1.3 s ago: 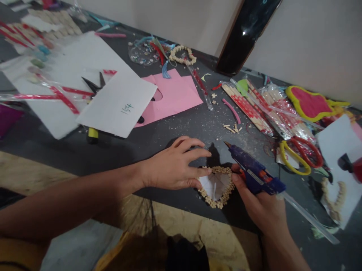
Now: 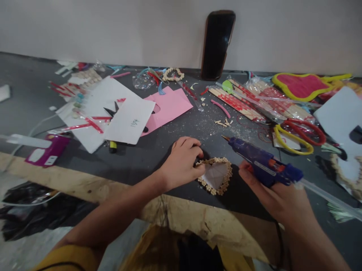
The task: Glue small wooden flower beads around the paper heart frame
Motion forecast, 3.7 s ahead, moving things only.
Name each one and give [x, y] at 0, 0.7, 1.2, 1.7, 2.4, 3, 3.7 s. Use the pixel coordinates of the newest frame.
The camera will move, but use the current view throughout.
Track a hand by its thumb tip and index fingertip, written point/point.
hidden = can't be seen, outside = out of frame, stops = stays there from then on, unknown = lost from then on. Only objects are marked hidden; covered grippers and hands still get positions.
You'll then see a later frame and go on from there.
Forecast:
blue hot glue gun: [265, 164] [242, 186] [240, 185] [237, 184] [238, 185] [264, 179] [252, 160]
right hand: [242, 171]/[241, 169] [230, 193]/[228, 192] [227, 191]/[228, 190] [226, 189]/[225, 192] [226, 191]/[227, 189] [240, 180]/[240, 184] [230, 165]/[227, 161]

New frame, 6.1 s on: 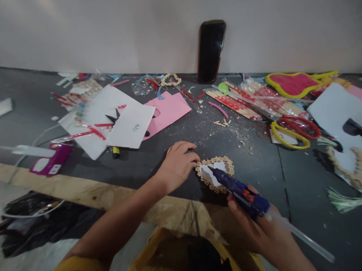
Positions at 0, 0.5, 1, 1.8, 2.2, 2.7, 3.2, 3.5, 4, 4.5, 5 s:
blue hot glue gun: [242, 194] [233, 187] [232, 186] [235, 187] [268, 170] [251, 159] [249, 159] [249, 160] [248, 161] [247, 160] [251, 161]
left hand: [193, 160]/[199, 162] [193, 159]/[197, 163] [194, 159]/[197, 163] [194, 160]/[197, 163] [195, 161]/[197, 163] [196, 161]/[197, 161] [195, 161]/[198, 164] [195, 161]/[198, 164] [196, 160]/[198, 165] [193, 162]/[194, 165] [194, 167]/[198, 168]
right hand: [234, 199]/[231, 201] [223, 191]/[221, 194] [221, 191]/[221, 192] [222, 192]/[222, 194] [248, 181]/[239, 175] [235, 163]/[235, 162] [231, 163]/[232, 161] [232, 165]/[233, 162] [231, 166]/[231, 165] [232, 165]/[231, 162] [235, 166]/[234, 162]

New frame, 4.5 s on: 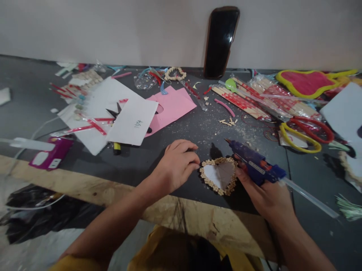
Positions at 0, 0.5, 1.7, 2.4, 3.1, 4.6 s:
blue hot glue gun: [255, 163] [259, 164] [241, 189] [238, 187] [268, 177] [256, 162]
right hand: [239, 168]/[237, 164] [242, 169]/[241, 164] [232, 197]/[228, 196] [235, 202]/[225, 196] [249, 184]/[245, 185] [243, 168]/[237, 166]

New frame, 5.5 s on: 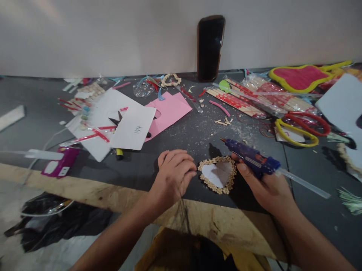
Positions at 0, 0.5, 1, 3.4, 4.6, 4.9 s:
blue hot glue gun: [252, 157] [262, 158] hidden hidden hidden [280, 161]
small wooden flower bead: hidden hidden hidden [192, 177] [196, 175] [198, 173]
left hand: [194, 169]/[196, 172] [198, 178]/[200, 178] [198, 177]/[200, 177] [188, 178]/[192, 177] [191, 175]/[197, 176] [195, 174]/[196, 174]
right hand: [239, 165]/[234, 159] [246, 163]/[239, 157] unknown

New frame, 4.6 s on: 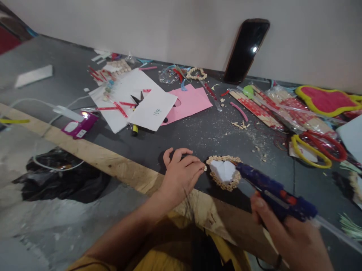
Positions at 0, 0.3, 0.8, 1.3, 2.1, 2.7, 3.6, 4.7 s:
blue hot glue gun: hidden [295, 171] [272, 158] [265, 160] [264, 159] [264, 160] [277, 160] [273, 161]
left hand: [200, 166]/[205, 169] [203, 167]/[204, 167] [205, 166]/[204, 168] [206, 166]/[206, 168] [205, 166]/[206, 169] [205, 165]/[206, 168] [203, 167]/[205, 169] [195, 165]/[210, 160]

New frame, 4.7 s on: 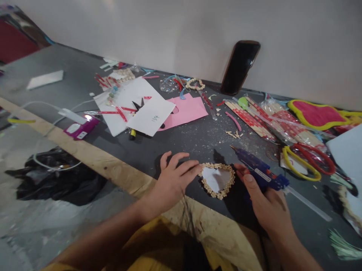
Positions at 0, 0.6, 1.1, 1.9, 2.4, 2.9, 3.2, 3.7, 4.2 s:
blue hot glue gun: [261, 170] [262, 170] [259, 171] [258, 171] [257, 171] [258, 171] [259, 170] [310, 185] [249, 206]
left hand: [186, 171]/[202, 167] [191, 172]/[201, 166] [198, 172]/[196, 174] [198, 171]/[198, 177] [198, 172]/[198, 178] [198, 178]/[199, 182] [197, 178]/[202, 180] [192, 177]/[203, 182] [199, 184]/[202, 186]
right hand: [245, 173]/[238, 168] [246, 171]/[237, 168] [245, 173]/[233, 171] [243, 173]/[235, 166] [243, 173]/[235, 166] [243, 171]/[235, 165] [247, 172]/[238, 166] [281, 181]/[264, 172] [236, 214]/[234, 225]

